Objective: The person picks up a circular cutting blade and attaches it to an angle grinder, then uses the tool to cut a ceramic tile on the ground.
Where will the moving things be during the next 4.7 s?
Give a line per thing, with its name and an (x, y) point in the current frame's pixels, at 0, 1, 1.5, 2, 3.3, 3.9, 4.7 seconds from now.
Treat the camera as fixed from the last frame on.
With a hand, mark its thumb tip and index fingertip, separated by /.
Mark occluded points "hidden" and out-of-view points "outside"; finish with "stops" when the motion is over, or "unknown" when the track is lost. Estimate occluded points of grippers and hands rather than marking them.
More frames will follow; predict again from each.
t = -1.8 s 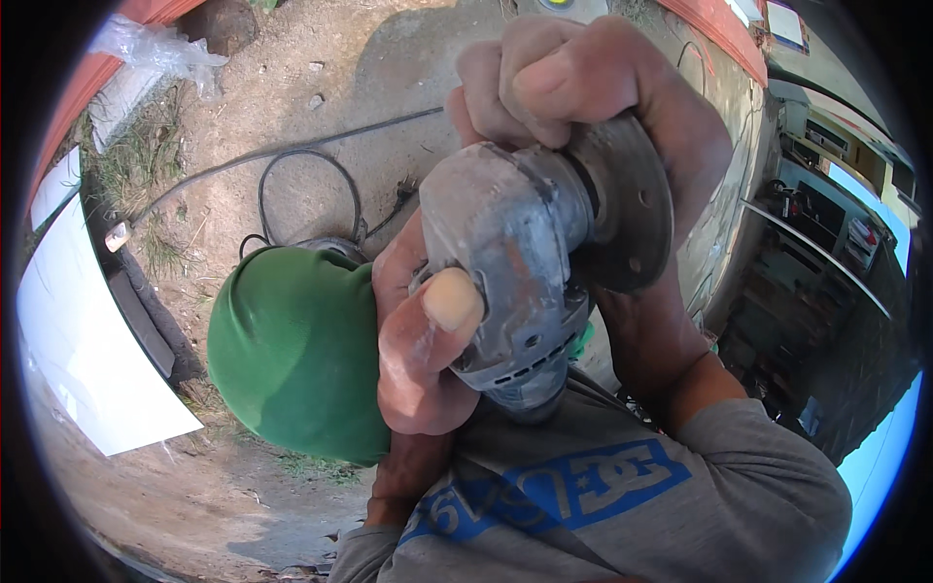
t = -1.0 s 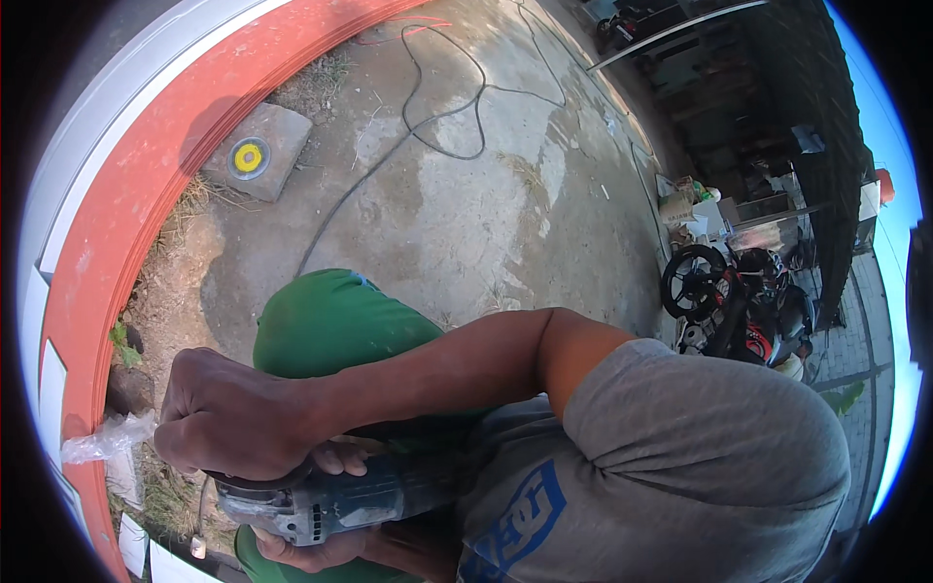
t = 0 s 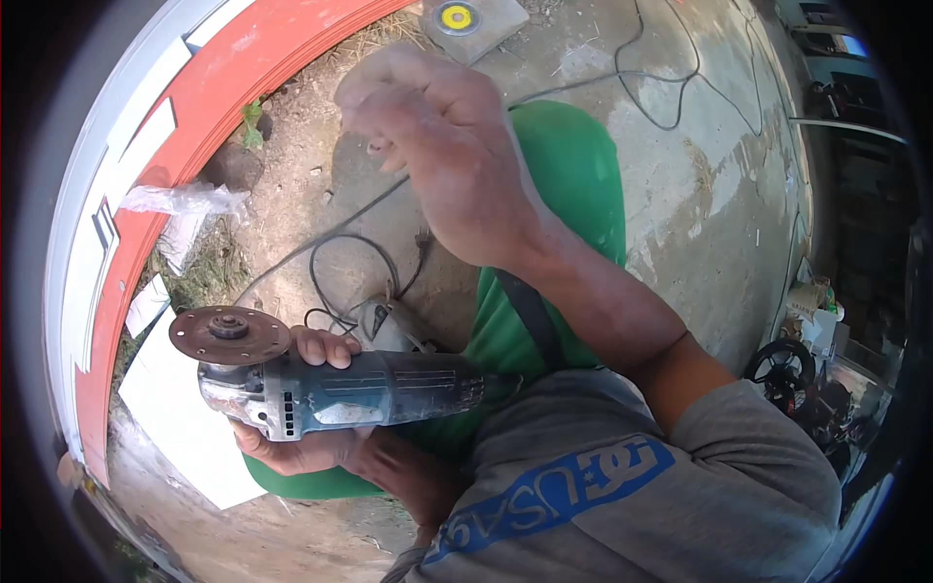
teal angle grinder with cutting disc: (338, 394) (268, 433) (277, 354) (330, 258) (320, 279) stops
grinder's black power plug and cord: (424, 242) (418, 258) outside outside (353, 99) (277, 208) (298, 183)
cream extension cord socket: (210, 340) (210, 340) (210, 340) (210, 340) (206, 333) (249, 263) (279, 200)
left hand: (226, 432)/(244, 325) (253, 482)/(239, 452) (236, 378)/(245, 354) (291, 254)/(314, 252) (214, 314)/(223, 337) (262, 264)/(239, 245) (287, 210)/(269, 185)
right hand: (354, 109)/(347, 124) (432, 268)/(407, 262) outside outside (339, 92)/(325, 101) (276, 207)/(280, 194) (303, 182)/(326, 177)

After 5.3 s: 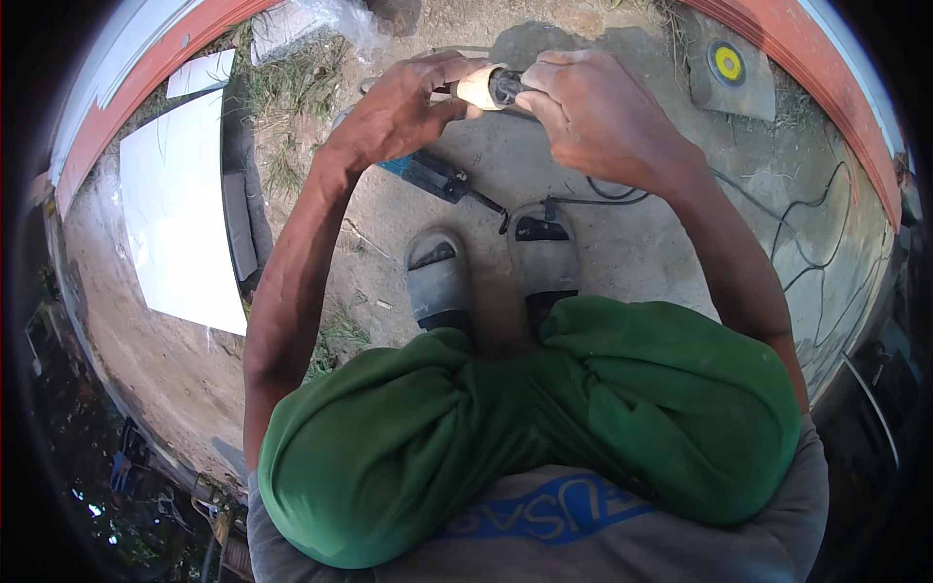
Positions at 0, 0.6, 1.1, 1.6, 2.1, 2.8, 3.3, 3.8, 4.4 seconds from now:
teal angle grinder with cutting disc: (413, 165) (413, 165) (413, 165) (362, 153) (171, 105) (96, 125) (78, 250) (90, 287) (63, 383)
grinder's black power plug and cord: (507, 87) (517, 109) (575, 18) (586, 26) stops
cream extension cord socket: (481, 87) (495, 115) (544, 17) (556, 21) stops
left hand: (475, 108)/(495, 68) (486, 130)/(507, 87) (384, 160)/(372, 177) (370, 168)/(386, 154) (283, 374)/(279, 328) (240, 402)/(265, 377) (198, 578)/(184, 555) outside (194, 581)/outside
right hand: (541, 103)/(549, 101) (540, 108)/(556, 115) (586, 33)/(595, 10) (409, 220)/(402, 169) (189, 190)/(197, 152) (95, 225)/(115, 200) (105, 323)/(112, 293) (119, 344)/(129, 315) (90, 412)/(91, 373)

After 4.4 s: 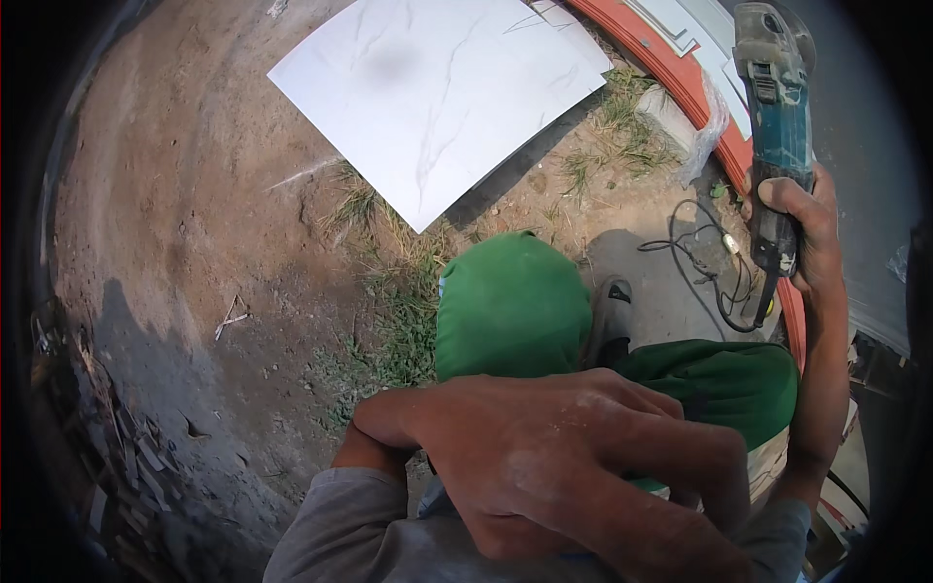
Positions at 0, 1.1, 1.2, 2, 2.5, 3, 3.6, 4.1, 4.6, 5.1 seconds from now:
teal angle grinder with cutting disc: (780, 138) (694, 56) (698, 55) (641, 60) (566, 82) (511, 63) (460, 57) (344, 46) (319, 37) (319, 39)
left hand: outside outside/(555, 18) outside/(565, 23) (537, 29)/(557, 43) (506, 66)/(543, 69) (501, 58)/(531, 61) (477, 60)/(507, 65) (354, 53)/(371, 54) (321, 54)/(335, 53) (322, 57)/(335, 55)
right hand: (770, 180)/(753, 168) (580, 78)/(557, 78) (581, 79)/(560, 80) (577, 86)/(572, 93) (546, 109)/(552, 113) (525, 102)/(540, 105) (497, 94)/(526, 93) (366, 76)/(381, 78) (327, 68)/(339, 65) (327, 67)/(340, 65)

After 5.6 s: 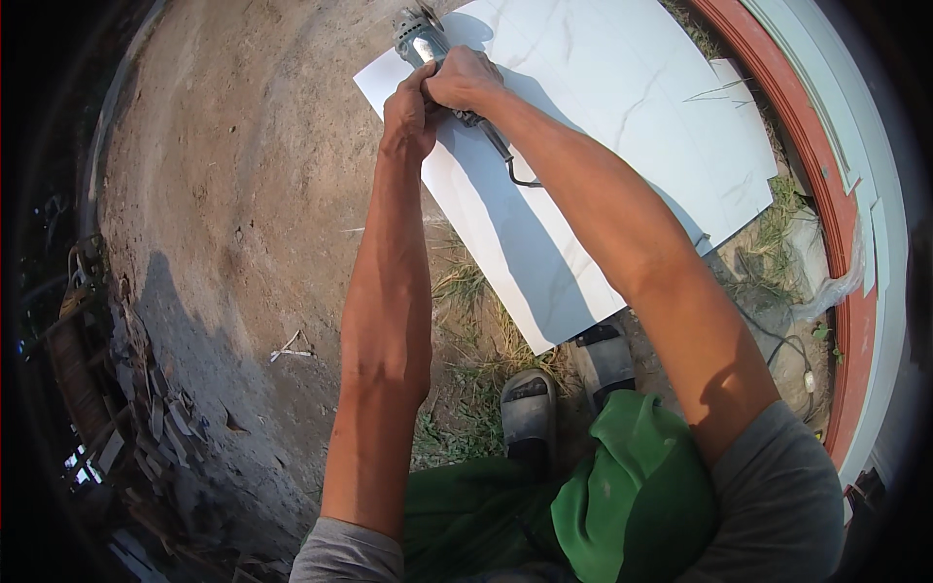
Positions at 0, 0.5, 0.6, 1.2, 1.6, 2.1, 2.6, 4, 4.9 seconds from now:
teal angle grinder with cutting disc: (430, 54) (429, 54) (429, 52) (428, 53) (424, 47) (430, 54) (436, 63) (445, 76) (447, 73)
left hand: (428, 67)/(442, 64) (427, 68)/(443, 67) (427, 68)/(443, 67) (425, 68)/(437, 66) (422, 63)/(433, 60) (429, 67)/(442, 72) (436, 75)/(448, 81) (442, 93)/(458, 95) (440, 92)/(453, 91)
right hand: (434, 88)/(449, 85) (432, 88)/(451, 84) (431, 88)/(451, 84) (430, 88)/(446, 84) (427, 83)/(443, 79) (432, 89)/(450, 84) (437, 98)/(455, 94) (460, 117)/(470, 112) (454, 111)/(468, 111)

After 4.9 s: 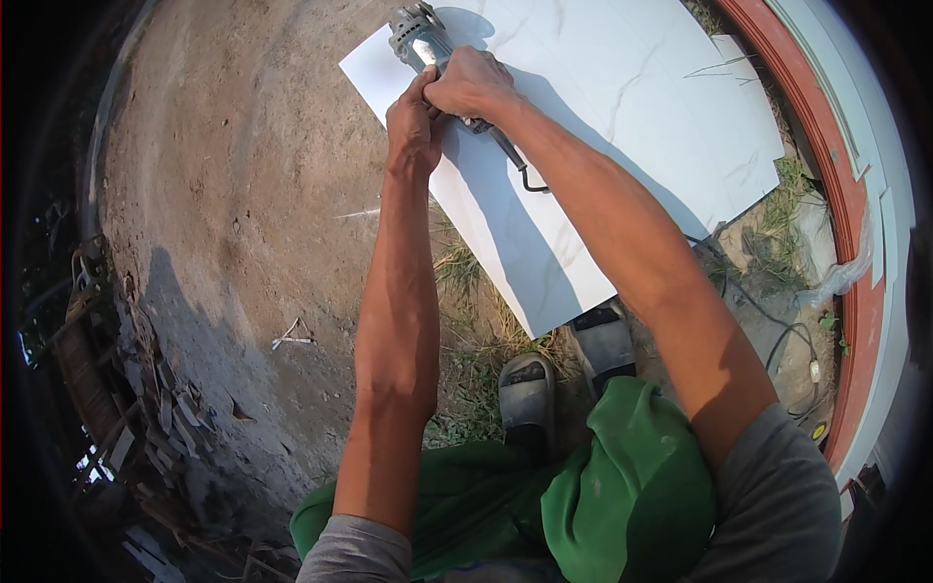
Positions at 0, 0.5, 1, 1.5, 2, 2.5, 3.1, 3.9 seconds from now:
teal angle grinder with cutting disc: (432, 54) (431, 56) (435, 60) (431, 58) (435, 62) (438, 68) (446, 78) (442, 71)
left hand: (425, 73)/(440, 71) (428, 76)/(442, 75) (431, 78)/(446, 81) (428, 76)/(444, 79) (427, 84)/(441, 78) (434, 88)/(450, 90) (444, 97)/(459, 103) (439, 85)/(455, 87)
right hand: (440, 92)/(456, 91) (441, 97)/(456, 93) (444, 102)/(459, 97) (441, 97)/(458, 94) (444, 104)/(459, 98) (449, 111)/(465, 107) (455, 120)/(474, 115) (447, 112)/(468, 108)

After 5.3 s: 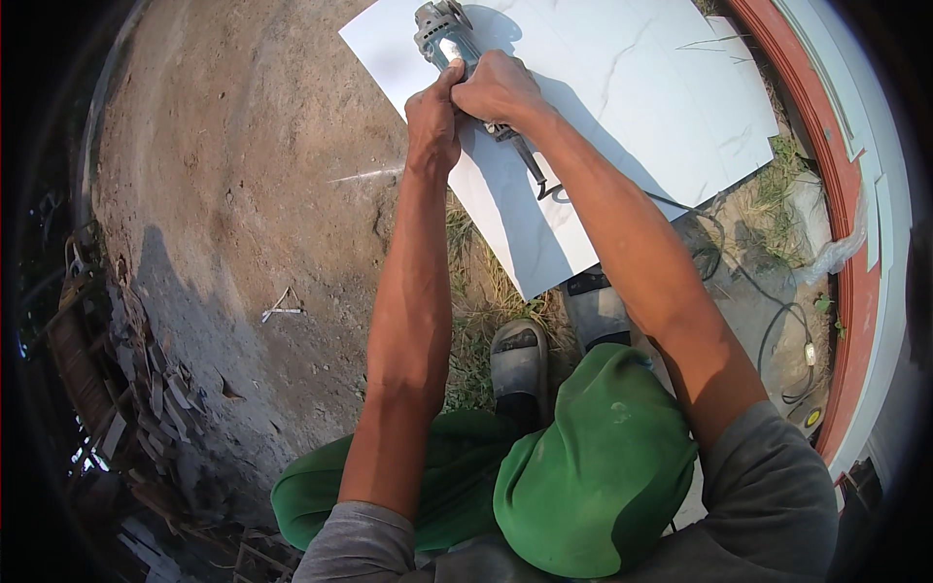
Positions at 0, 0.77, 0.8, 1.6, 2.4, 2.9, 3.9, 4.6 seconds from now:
teal angle grinder with cutting disc: (456, 54) (467, 65) (469, 66) (814, 272) (616, 180) (653, 193) (467, 61) (465, 64)
left hand: (457, 65)/(469, 72) (469, 78)/(480, 84) (471, 81)/(482, 86) (721, 357)/(722, 371) (622, 278)/(641, 289) (612, 292)/(616, 306) (462, 77)/(478, 81) (458, 81)/(472, 81)
right hand: (464, 93)/(480, 95) (479, 106)/(496, 111) (481, 109)/(498, 115) (781, 316)/(789, 316) (612, 235)/(629, 215) (640, 237)/(662, 218) (475, 103)/(490, 104) (474, 109)/(487, 106)

